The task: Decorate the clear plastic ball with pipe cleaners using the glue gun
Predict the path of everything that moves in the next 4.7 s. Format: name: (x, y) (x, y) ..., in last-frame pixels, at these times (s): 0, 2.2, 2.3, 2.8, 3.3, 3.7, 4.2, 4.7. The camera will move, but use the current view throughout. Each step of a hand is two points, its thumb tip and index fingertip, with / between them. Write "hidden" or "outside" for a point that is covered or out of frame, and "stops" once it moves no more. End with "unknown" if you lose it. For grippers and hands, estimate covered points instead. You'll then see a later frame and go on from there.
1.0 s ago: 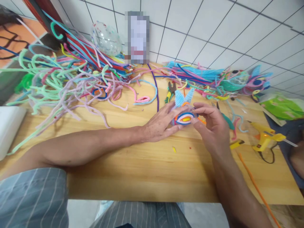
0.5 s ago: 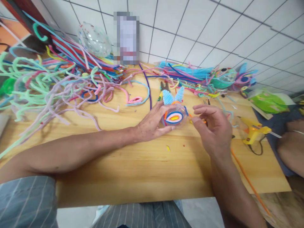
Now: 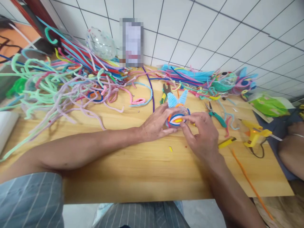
yellow hot glue gun: (257, 134) (279, 125) (247, 136) (215, 141) (210, 139) (210, 138) (212, 138) (213, 137)
left hand: (177, 129)/(183, 109) (174, 125)/(178, 104) (174, 126)/(178, 105) (174, 129)/(181, 107) stops
right hand: (183, 122)/(182, 118) (249, 126)/(251, 123) (222, 136)/(225, 132) (206, 143)/(205, 136) (202, 141)/(199, 135) (203, 141)/(200, 135) (204, 140)/(203, 137) (205, 139)/(205, 138)

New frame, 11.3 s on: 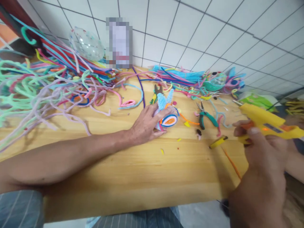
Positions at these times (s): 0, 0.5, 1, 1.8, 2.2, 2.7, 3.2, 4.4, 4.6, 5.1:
small yellow pipe cleaner snippet: (162, 151) (162, 151) (162, 151) (182, 142) (191, 137) (192, 127) (184, 129) (187, 117) (180, 121) (171, 122)

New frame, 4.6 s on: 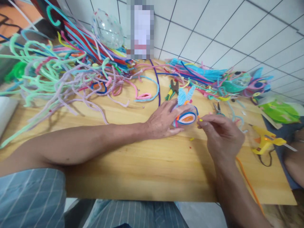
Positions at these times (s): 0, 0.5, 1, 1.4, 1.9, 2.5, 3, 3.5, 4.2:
small yellow pipe cleaner snippet: (200, 120) (191, 121) (188, 121) (188, 121) (189, 120) (188, 121) stops
right hand: (199, 120)/(201, 119) (195, 121)/(190, 120) (191, 121)/(191, 120) (191, 120)/(191, 118) (197, 128)/(199, 123) (190, 121)/(195, 119) stops

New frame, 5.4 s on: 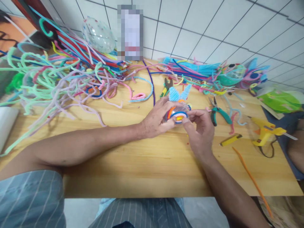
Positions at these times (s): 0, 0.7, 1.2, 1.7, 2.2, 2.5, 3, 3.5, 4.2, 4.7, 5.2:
small yellow pipe cleaner snippet: (179, 118) (180, 118) (180, 118) (181, 119) (181, 120) (181, 120) (180, 119) (174, 112) (168, 111) hidden hidden
left hand: (177, 120)/(184, 108) (176, 120)/(183, 108) (176, 120)/(184, 109) (177, 120)/(183, 110) (176, 120)/(184, 110) (177, 120)/(184, 110) (179, 121)/(185, 110) (178, 121)/(180, 102) (175, 124)/(176, 101) (175, 125)/(180, 105) (175, 128)/(178, 105)
right hand: (183, 118)/(187, 115) (181, 120)/(187, 115) (183, 120)/(187, 116) (181, 120)/(187, 115) (182, 120)/(188, 116) (182, 120)/(187, 116) (182, 119)/(187, 115) (178, 122)/(189, 109) (189, 119)/(194, 110) (256, 136)/(267, 142) (250, 123)/(264, 132)

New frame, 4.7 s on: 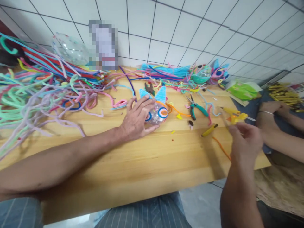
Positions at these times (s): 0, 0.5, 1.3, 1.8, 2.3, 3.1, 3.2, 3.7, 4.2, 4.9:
yellow hot glue gun: (235, 117) (236, 115) (192, 119) (191, 121) (191, 120) (190, 120) (191, 120) (192, 119) (191, 120) (193, 119)
right hand: (227, 123)/(235, 126) (224, 113)/(234, 118) (183, 126)/(181, 124) (184, 127)/(182, 125) (183, 127)/(181, 125) (183, 127)/(181, 126) (184, 127)/(182, 125) (185, 126)/(182, 123) (184, 127)/(180, 123) (186, 126)/(185, 125)

